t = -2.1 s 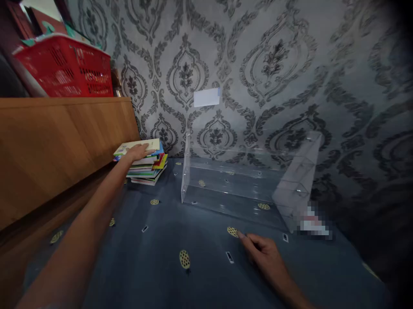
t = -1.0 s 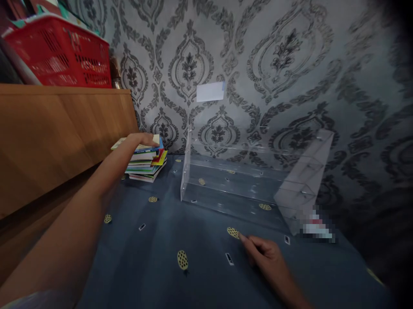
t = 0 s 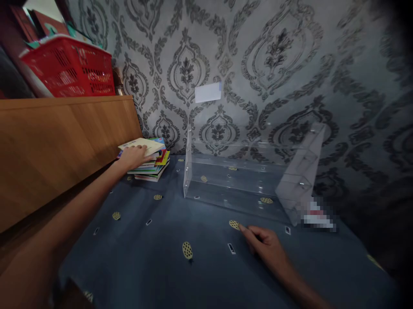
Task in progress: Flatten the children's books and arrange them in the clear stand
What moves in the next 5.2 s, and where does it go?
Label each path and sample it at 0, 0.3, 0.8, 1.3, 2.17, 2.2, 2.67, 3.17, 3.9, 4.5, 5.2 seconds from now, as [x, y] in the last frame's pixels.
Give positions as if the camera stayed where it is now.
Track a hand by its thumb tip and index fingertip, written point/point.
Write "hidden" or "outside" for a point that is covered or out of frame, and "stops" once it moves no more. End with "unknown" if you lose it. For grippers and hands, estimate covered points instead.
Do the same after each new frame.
cream and green children's book: [142, 147] [142, 148] [141, 165] [153, 207] [160, 219] [160, 219] [160, 219] [160, 219] [160, 219] [160, 219] [167, 247]
left hand: [150, 156]/[143, 152] [142, 157]/[144, 151] [129, 188]/[140, 173] [141, 228]/[153, 213] [147, 179]/[140, 165] [147, 179]/[140, 165] [149, 174]/[140, 162] [149, 178]/[143, 174] unknown
right hand: [235, 223]/[254, 249] [235, 223]/[253, 250] [234, 223]/[252, 250] [234, 224]/[252, 250] [234, 224]/[253, 249] [234, 223]/[253, 249] [235, 223]/[254, 250] [234, 224]/[254, 250] [236, 223]/[255, 250] [235, 225]/[255, 248] [234, 235]/[231, 235]

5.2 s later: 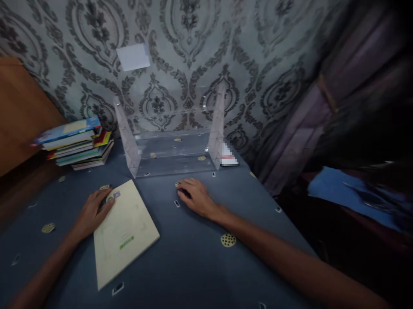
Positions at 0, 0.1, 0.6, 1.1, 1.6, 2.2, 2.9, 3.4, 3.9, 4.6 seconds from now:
cream and green children's book: [123, 227] [131, 235] [195, 243] [194, 238] [194, 238] [194, 238] [194, 239] [195, 232] [195, 229] [196, 234]
left hand: [113, 199]/[114, 190] [122, 202]/[124, 192] [185, 194]/[189, 188] [164, 183]/[167, 180] [180, 193]/[182, 191] [178, 191]/[180, 193] [176, 191]/[178, 192] [172, 189]/[175, 189] [171, 189]/[174, 189] [176, 185]/[171, 190]
right hand: [180, 191]/[178, 193] [181, 193]/[177, 189] [193, 187]/[188, 184] [198, 185]/[192, 184] [201, 183]/[194, 181] [190, 218]/[182, 208] [210, 206]/[202, 202] [202, 195]/[195, 190] [204, 197]/[195, 192] [203, 202]/[194, 197]

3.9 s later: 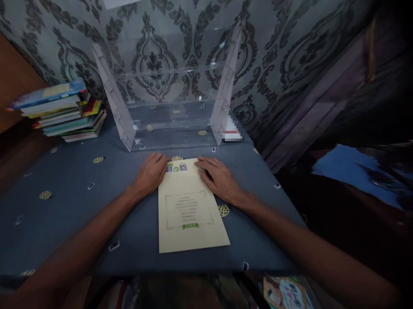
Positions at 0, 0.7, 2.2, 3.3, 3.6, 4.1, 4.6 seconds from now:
left hand: [166, 163]/[169, 163] [172, 159]/[167, 164] [180, 160]/[173, 158] [199, 179]/[200, 165] [198, 177]/[200, 165] [195, 176]/[198, 165] [194, 176]/[198, 166]
right hand: [200, 172]/[192, 167] [199, 176]/[190, 171] [194, 161]/[194, 146] [206, 157]/[199, 148] [204, 160]/[193, 153] [203, 164]/[194, 158] [203, 163]/[195, 158]

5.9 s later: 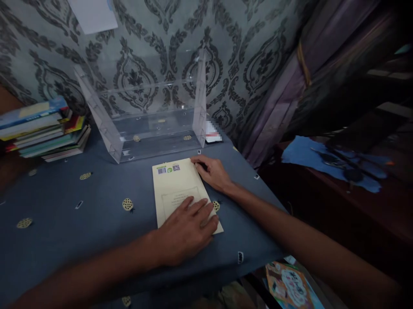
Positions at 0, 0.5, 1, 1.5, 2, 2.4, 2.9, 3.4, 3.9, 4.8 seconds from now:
cream and green children's book: [183, 197] [183, 197] [183, 197] [183, 197] [183, 197] [183, 197] [183, 197] [185, 182] [189, 150] [183, 184]
left hand: [214, 236]/[217, 218] [205, 223]/[214, 209] [203, 217]/[212, 206] [205, 220]/[211, 206] [169, 181]/[175, 175] [153, 180]/[168, 173] [158, 185]/[185, 183] [166, 188]/[178, 179] [166, 145]/[172, 153] [157, 168]/[158, 169]
right hand: [197, 165]/[188, 161] [196, 166]/[186, 160] [189, 168]/[179, 163] [188, 169]/[180, 161] [206, 201]/[196, 193] [210, 221]/[202, 210] [205, 227]/[195, 203] [213, 216]/[201, 195] [205, 172]/[196, 170] [193, 175]/[195, 181]

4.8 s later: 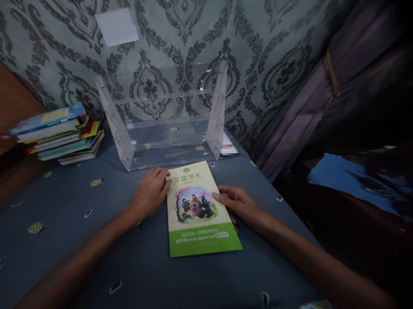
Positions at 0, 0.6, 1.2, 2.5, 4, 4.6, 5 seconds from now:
left hand: [169, 181]/[169, 182] [174, 185]/[176, 181] [192, 207]/[192, 192] [203, 180]/[207, 172] [221, 241]/[235, 234] [218, 237]/[230, 231] [216, 254]/[219, 221]
right hand: [210, 194]/[209, 199] [179, 187]/[170, 175] [209, 177]/[199, 168] [213, 171]/[206, 158] [200, 181]/[189, 175] [194, 177]/[184, 170] [194, 178]/[188, 171]

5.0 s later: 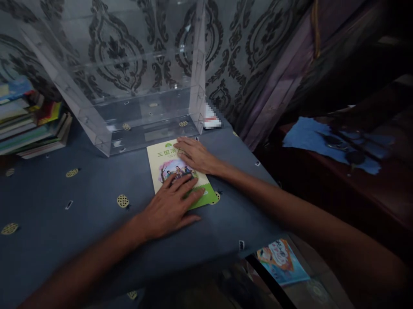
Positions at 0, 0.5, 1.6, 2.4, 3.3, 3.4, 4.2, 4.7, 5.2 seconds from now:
cream and green children's book: [178, 174] [176, 179] [166, 185] [161, 172] [162, 168] [163, 169] [163, 169] [159, 170] [155, 184]
left hand: [202, 219]/[203, 191] [204, 224]/[208, 209] [186, 206]/[204, 189] [177, 157]/[179, 151] [194, 173]/[195, 166] [194, 172]/[195, 166] [193, 170]/[194, 164] [153, 167]/[155, 162] [141, 196]/[134, 188]
right hand: [179, 154]/[173, 148] [179, 155]/[177, 148] [201, 153]/[196, 159] [199, 155]/[191, 156] [203, 149]/[196, 151] [204, 148]/[197, 150] [209, 144]/[200, 146] [197, 159]/[193, 162] [188, 161]/[183, 161]

